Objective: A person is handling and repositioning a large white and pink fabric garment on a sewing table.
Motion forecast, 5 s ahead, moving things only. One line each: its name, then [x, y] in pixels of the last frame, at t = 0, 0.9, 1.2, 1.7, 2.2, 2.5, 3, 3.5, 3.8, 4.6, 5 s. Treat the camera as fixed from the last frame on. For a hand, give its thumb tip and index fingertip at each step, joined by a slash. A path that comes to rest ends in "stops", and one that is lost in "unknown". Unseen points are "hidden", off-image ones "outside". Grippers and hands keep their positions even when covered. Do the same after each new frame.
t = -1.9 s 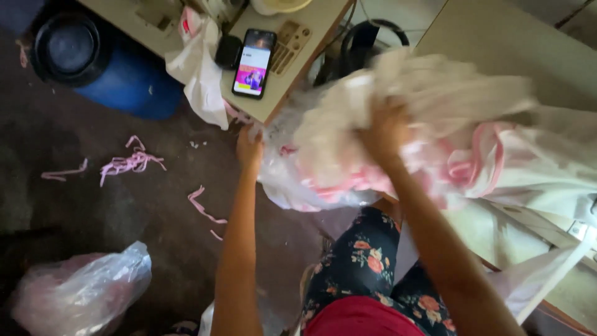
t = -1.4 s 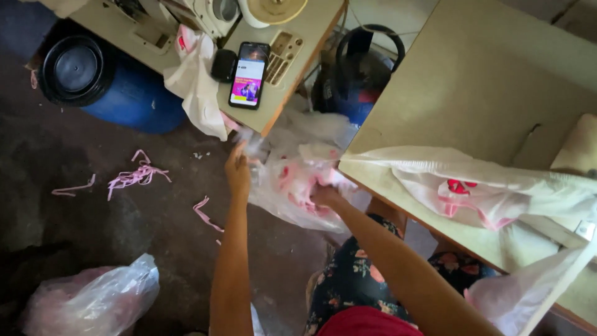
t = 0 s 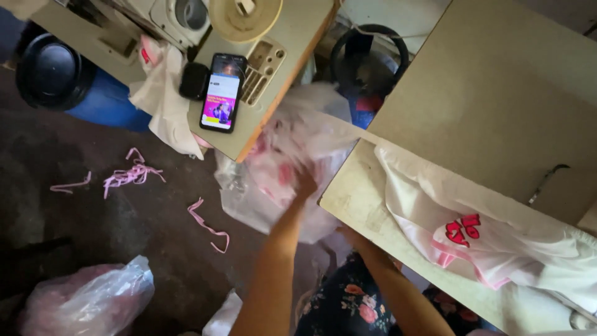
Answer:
bundle of white and pink garments: [278, 168] [306, 147] stops
clear plastic bag: [280, 173] [312, 181] stops
white garment with pink trim: [476, 233] [476, 233] [392, 117] [537, 179] stops
white garment with pink trim: outside outside [435, 233] outside [465, 323] [488, 331] [509, 314] [502, 324] [502, 293] [507, 248] [508, 255]
left hand: [315, 163]/[298, 147] [339, 181]/[350, 191] [376, 128]/[351, 111] [496, 225]/[488, 252] [483, 275]/[476, 261] [512, 229]/[492, 216] [531, 231]/[522, 230] [536, 243]/[527, 237] [552, 209]/[543, 201] [480, 250]/[484, 215] [464, 205]/[449, 209]
right hand: [347, 212]/[339, 196] [487, 305]/[447, 290] [447, 284]/[450, 274] outside [442, 330]/[449, 323] outside [537, 317]/[520, 312] [507, 318]/[481, 312] [512, 295]/[489, 287] [541, 271]/[519, 253] [516, 301]/[487, 288]

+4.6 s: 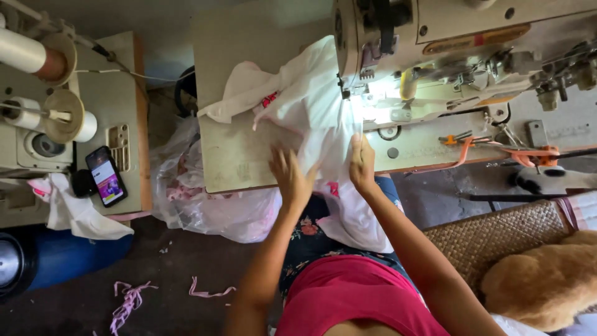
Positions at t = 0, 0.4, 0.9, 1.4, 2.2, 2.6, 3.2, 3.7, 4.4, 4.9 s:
white garment with pink trim: [326, 140] [317, 144] [316, 130] [319, 107] [306, 90] [315, 75] [293, 84] stops
white garment with pink trim: hidden hidden hidden hidden [419, 189] [419, 189] [436, 161] [371, 201] [349, 182] [345, 169]
left hand: [311, 154]/[281, 134] [272, 137]/[270, 146] [263, 83]/[260, 93] [306, 174]/[286, 161] [263, 104]/[257, 108] [268, 63]/[258, 67] [305, 123]/[306, 122] [352, 172]/[344, 163] [312, 117]/[303, 113] [313, 102]/[304, 97]
right hand: [358, 137]/[350, 137] [365, 165]/[354, 172] [363, 161]/[355, 175] [359, 133]/[348, 139] [365, 182]/[363, 201] [368, 133]/[358, 156] [437, 212]/[443, 216] [365, 155]/[370, 148] [372, 192]/[368, 192] [369, 170]/[360, 170]

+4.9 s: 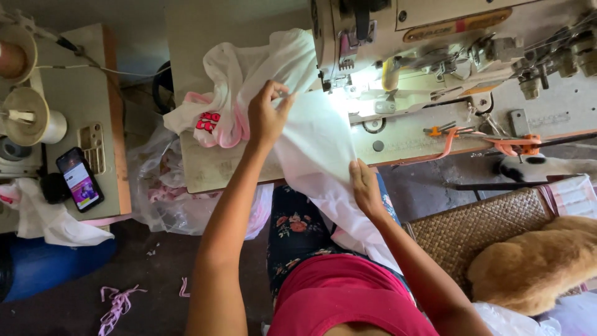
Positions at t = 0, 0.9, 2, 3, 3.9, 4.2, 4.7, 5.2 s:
white garment with pink trim: [326, 168] [311, 131] [299, 116] [298, 83] [292, 73] stops
white garment with pink trim: hidden hidden hidden [401, 235] [421, 171] [339, 185] [328, 176] [324, 165]
left hand: [294, 98]/[285, 93] [298, 134]/[266, 114] [244, 89]/[238, 95] [252, 112]/[248, 120] [263, 111]/[270, 114] [309, 154]/[308, 164] [287, 110]/[285, 111] [287, 96]/[277, 97]
right hand: [355, 166]/[346, 167] [343, 136]/[336, 138] [344, 140]/[337, 154] [351, 168]/[344, 189] [408, 219]/[401, 209] [338, 208]/[339, 189] [361, 186]/[353, 183] [353, 168]/[348, 179]

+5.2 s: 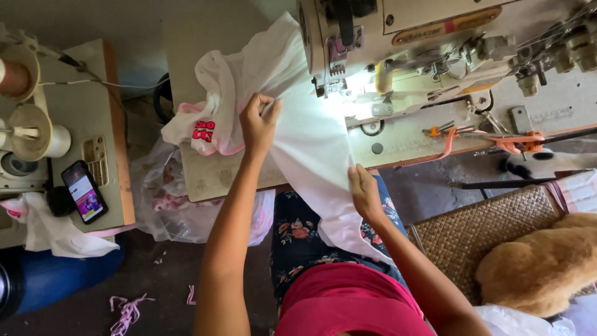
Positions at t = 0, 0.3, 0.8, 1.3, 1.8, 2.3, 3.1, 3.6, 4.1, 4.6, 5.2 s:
white garment with pink trim: [322, 168] [313, 154] [304, 129] [302, 143] [290, 127] [290, 105] [280, 96] [285, 80] [251, 99] [228, 100] [228, 100]
white garment with pink trim: hidden hidden hidden hidden hidden hidden [406, 236] [406, 236] [417, 187] [328, 181] [325, 185]
left hand: [281, 101]/[272, 102] [275, 79]/[266, 82] [286, 118]/[251, 100] [256, 143]/[256, 151] [240, 86]/[239, 96] [297, 157]/[262, 142] [238, 113]/[238, 120] [242, 79]/[242, 76] [255, 127]/[233, 117] [289, 133]/[289, 140] [284, 129]/[279, 124]
right hand: [351, 170]/[347, 181] [343, 157]/[340, 169] [343, 133]/[339, 147] [351, 162]/[342, 173] [348, 158]/[342, 174] [343, 128]/[334, 138] [353, 189]/[349, 207] [353, 152]/[343, 158] [420, 182]/[422, 185] [354, 166]/[361, 150] [356, 184]/[343, 190]

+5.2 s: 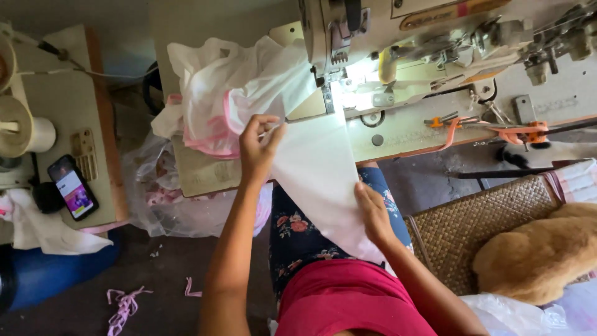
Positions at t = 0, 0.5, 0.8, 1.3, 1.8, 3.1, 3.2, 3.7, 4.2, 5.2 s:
white garment with pink trim: [322, 182] [315, 161] [309, 153] [301, 138] [300, 125] [271, 102] [281, 105] [284, 104] [275, 83] [206, 118]
white garment with pink trim: hidden hidden hidden hidden hidden hidden hidden [427, 277] [427, 277] [308, 179]
left hand: [279, 124]/[273, 118] [275, 96]/[268, 96] [271, 82]/[265, 84] [256, 33]/[250, 46] [288, 165]/[259, 148] [278, 139]/[241, 128] [292, 162]/[265, 150] [250, 125]/[250, 131] [236, 76]/[233, 80] [266, 101]/[269, 91]
right hand: [353, 179]/[340, 186] [350, 156]/[342, 166] [348, 164]/[339, 176] [344, 162]/[343, 180] [338, 126]/[330, 130] [338, 124]/[331, 127] [342, 128]/[334, 132] [360, 214]/[364, 227] [341, 147]/[340, 156] [353, 177]/[357, 165]

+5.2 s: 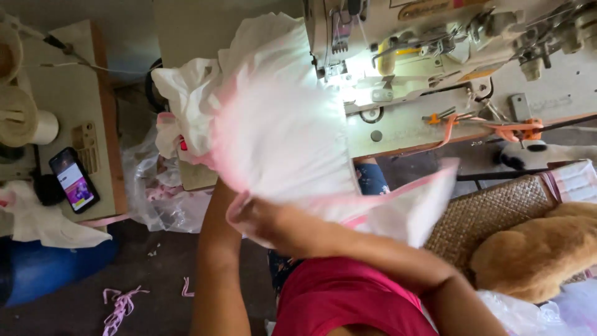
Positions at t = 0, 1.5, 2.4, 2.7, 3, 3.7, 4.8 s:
white garment with pink trim: [312, 173] [312, 148] [308, 120] [303, 131] [302, 126] [292, 108] [275, 75]
white garment with pink trim: hidden hidden hidden hidden [449, 273] hidden [417, 227]
left hand: [272, 96]/[275, 86] [273, 75]/[267, 79] [303, 156]/[274, 138] [257, 131]/[260, 140] [248, 102]/[251, 110] [284, 162]/[273, 155] [278, 95]/[268, 76]
right hand: [357, 171]/[361, 158] [353, 156]/[347, 167] [345, 120]/[337, 131] [352, 140]/[342, 151] [353, 155]/[343, 168] [349, 127]/[340, 141] [359, 153]/[347, 153]

